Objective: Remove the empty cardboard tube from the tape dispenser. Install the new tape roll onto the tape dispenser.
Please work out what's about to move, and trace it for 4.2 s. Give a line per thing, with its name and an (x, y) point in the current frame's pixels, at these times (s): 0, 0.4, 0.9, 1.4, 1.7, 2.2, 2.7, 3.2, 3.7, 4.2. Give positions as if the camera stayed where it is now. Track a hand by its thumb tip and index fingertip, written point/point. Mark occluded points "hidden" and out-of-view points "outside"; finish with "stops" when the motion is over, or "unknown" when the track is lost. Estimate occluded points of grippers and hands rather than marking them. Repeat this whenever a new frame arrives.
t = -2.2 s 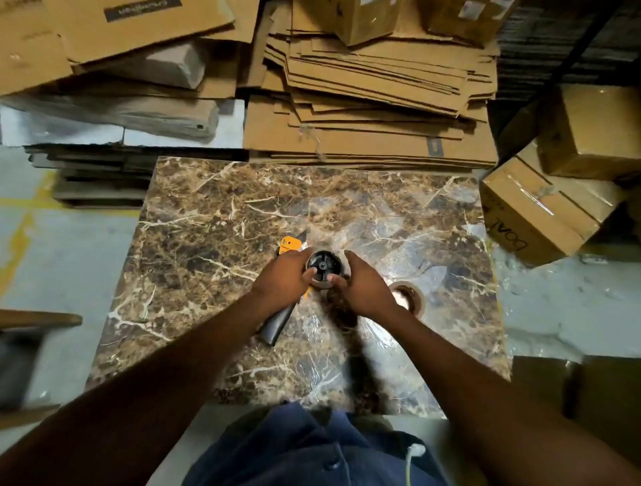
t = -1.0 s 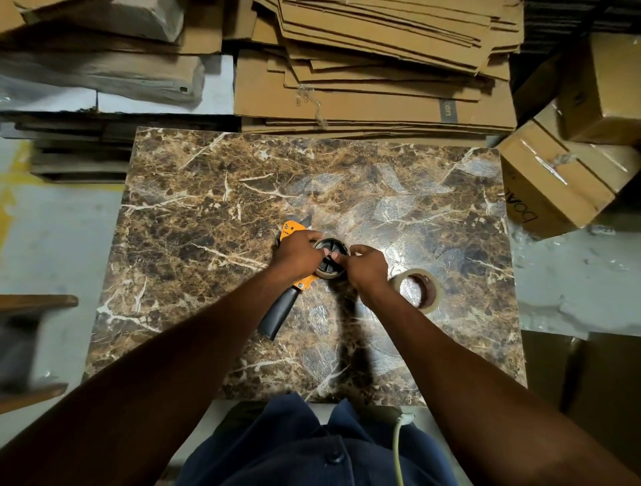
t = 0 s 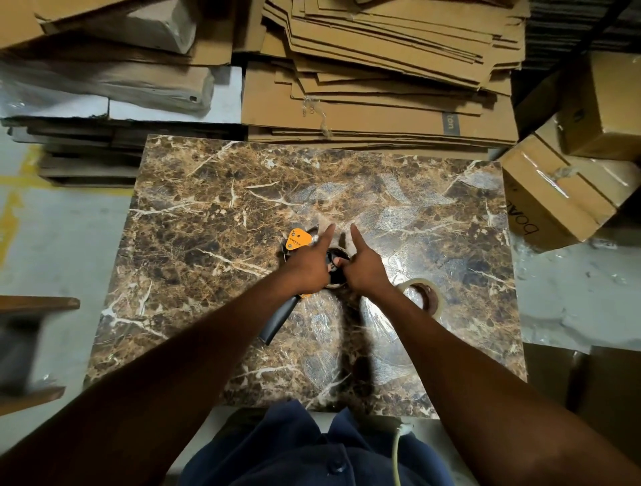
empty cardboard tube: (335, 268) (335, 267) (332, 271) (334, 273) (344, 279) (359, 338) (362, 345) stops
roll of clear packing tape: (420, 300) (420, 300) (420, 300) (420, 300) (420, 300) (420, 300) (419, 302) (420, 298) (409, 280) (347, 263)
left hand: (325, 272)/(332, 219) (320, 265)/(341, 221) (323, 261)/(333, 213) (329, 268)/(337, 224) (342, 264)/(340, 236) (352, 339)/(351, 304) (381, 333)/(380, 289) (408, 322)/(431, 264) (419, 293)/(420, 235) (328, 280)/(346, 224)
right hand: (338, 257)/(356, 223) (340, 259)/(350, 226) (338, 262)/(349, 220) (339, 261)/(352, 219) (345, 260)/(363, 230) (367, 324)/(365, 312) (397, 321)/(407, 280) (428, 321)/(438, 269) (417, 300)/(426, 248) (360, 279)/(350, 225)

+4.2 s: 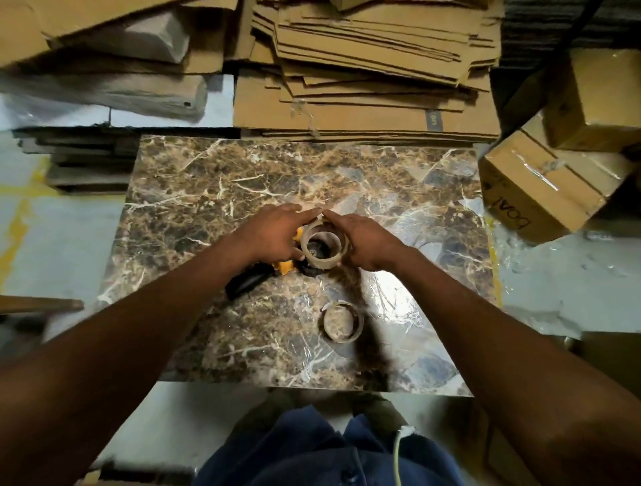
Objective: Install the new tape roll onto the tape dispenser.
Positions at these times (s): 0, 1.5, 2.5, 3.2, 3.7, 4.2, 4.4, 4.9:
orange and black tape dispenser: (284, 259) (284, 259) (281, 256) (281, 272) (282, 258) stops
roll of clear packing tape: (324, 243) (312, 253) stops
left hand: (306, 258)/(321, 205) (301, 264)/(303, 223) (283, 241)/(259, 212) (260, 261)/(275, 249) (287, 270)/(287, 253) (300, 273)/(296, 261) (295, 270)/(293, 266) (291, 269)/(292, 269)
right hand: (336, 257)/(325, 207) (316, 273)/(311, 222) (321, 278)/(313, 231) (313, 279)/(315, 234) (307, 273)/(329, 241) (311, 272)/(331, 244) stops

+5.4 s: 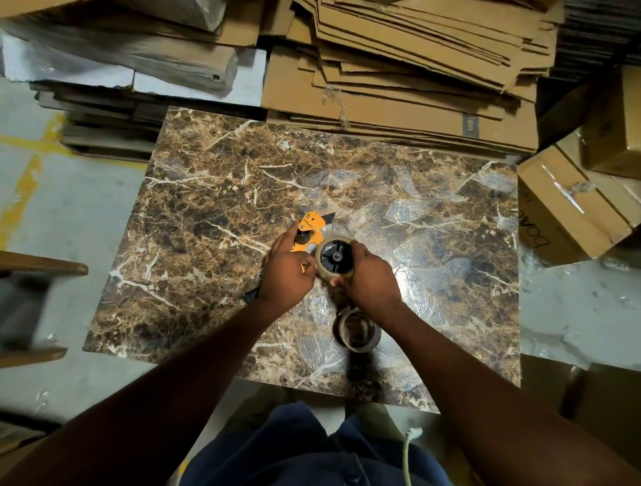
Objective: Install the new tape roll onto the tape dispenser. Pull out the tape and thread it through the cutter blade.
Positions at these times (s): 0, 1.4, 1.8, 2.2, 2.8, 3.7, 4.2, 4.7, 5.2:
left hand: (312, 265)/(313, 271) (312, 267)/(311, 273) (313, 267)/(314, 272) (315, 266)/(313, 271) (309, 263)/(312, 264) (317, 260)/(309, 270) (302, 260)/(301, 263) (294, 250)/(288, 262) (280, 254)/(280, 262)
right hand: (340, 276)/(354, 247) (341, 279)/(352, 244) (340, 279)/(352, 245) (338, 280)/(350, 244) (339, 279)/(352, 251) (322, 270)/(351, 244) (328, 268)/(346, 240) (302, 261)/(300, 219) (276, 269)/(304, 214)

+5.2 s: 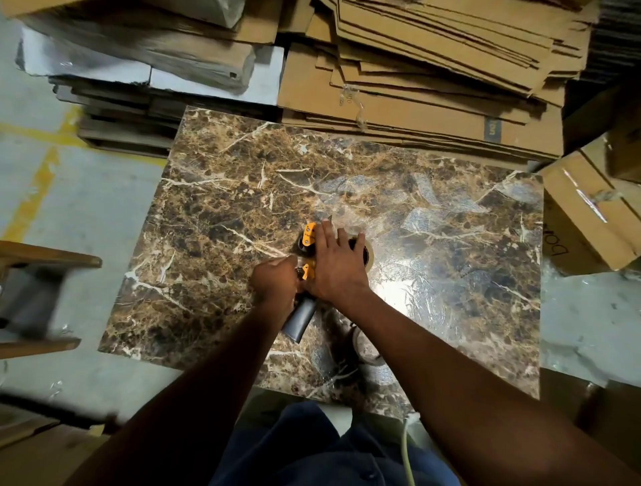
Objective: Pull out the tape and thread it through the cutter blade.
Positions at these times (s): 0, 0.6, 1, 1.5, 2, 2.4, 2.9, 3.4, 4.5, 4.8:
orange and black tape dispenser: (311, 273) (325, 281) (323, 282) (323, 281) (325, 280) (323, 282) (324, 280) (336, 283) (349, 232) (348, 236)
roll of clear packing tape: (353, 256) (360, 253) (360, 252) (361, 253) (361, 252) (361, 254) (362, 254) (361, 257) (340, 213) (338, 216)
left hand: (296, 261)/(296, 271) (306, 270)/(300, 268) (262, 257)/(264, 258) (308, 272)/(300, 274) (286, 263)/(280, 266) (291, 248)/(289, 246) (297, 246)/(302, 245) (288, 253)/(293, 249) (300, 177)/(309, 174) (300, 183)/(309, 172)
right hand: (292, 278)/(321, 223) (321, 291)/(319, 235) (316, 291)/(318, 235) (308, 295)/(316, 235) (311, 294)/(317, 235) (304, 287)/(317, 237) (311, 276)/(329, 241) (315, 312)/(329, 316) (356, 249)/(362, 247) (354, 250)/(361, 252)

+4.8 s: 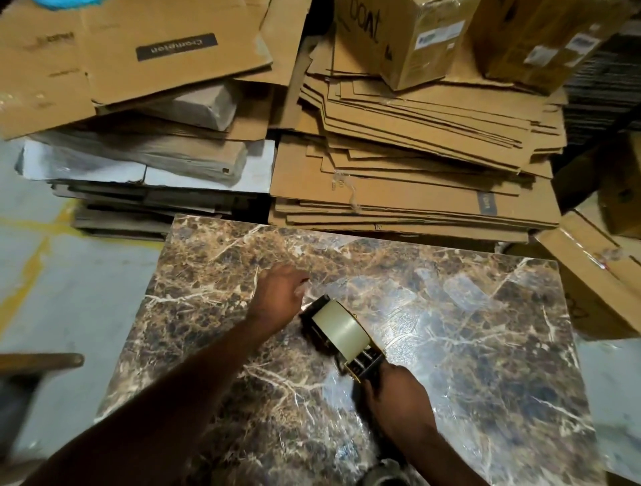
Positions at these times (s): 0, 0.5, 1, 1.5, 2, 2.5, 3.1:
orange and black tape dispenser: (355, 355) (357, 353) (387, 391) (421, 435) (415, 432) (423, 438) (340, 379)
roll of clear packing tape: (340, 330) (336, 325) (368, 358) (399, 399) (393, 400) (411, 388) (345, 332)
left hand: (296, 290)/(306, 277) (282, 322)/(310, 297) (299, 323)/(313, 293) (359, 354)/(334, 303) (352, 357)/(333, 308) (362, 335)/(354, 321) (326, 350)/(308, 318)
right hand: (362, 376)/(370, 373) (361, 378)/(371, 375) (395, 423)/(408, 413) (433, 469)/(444, 467) (448, 467)/(447, 453) outside (351, 413)/(368, 421)

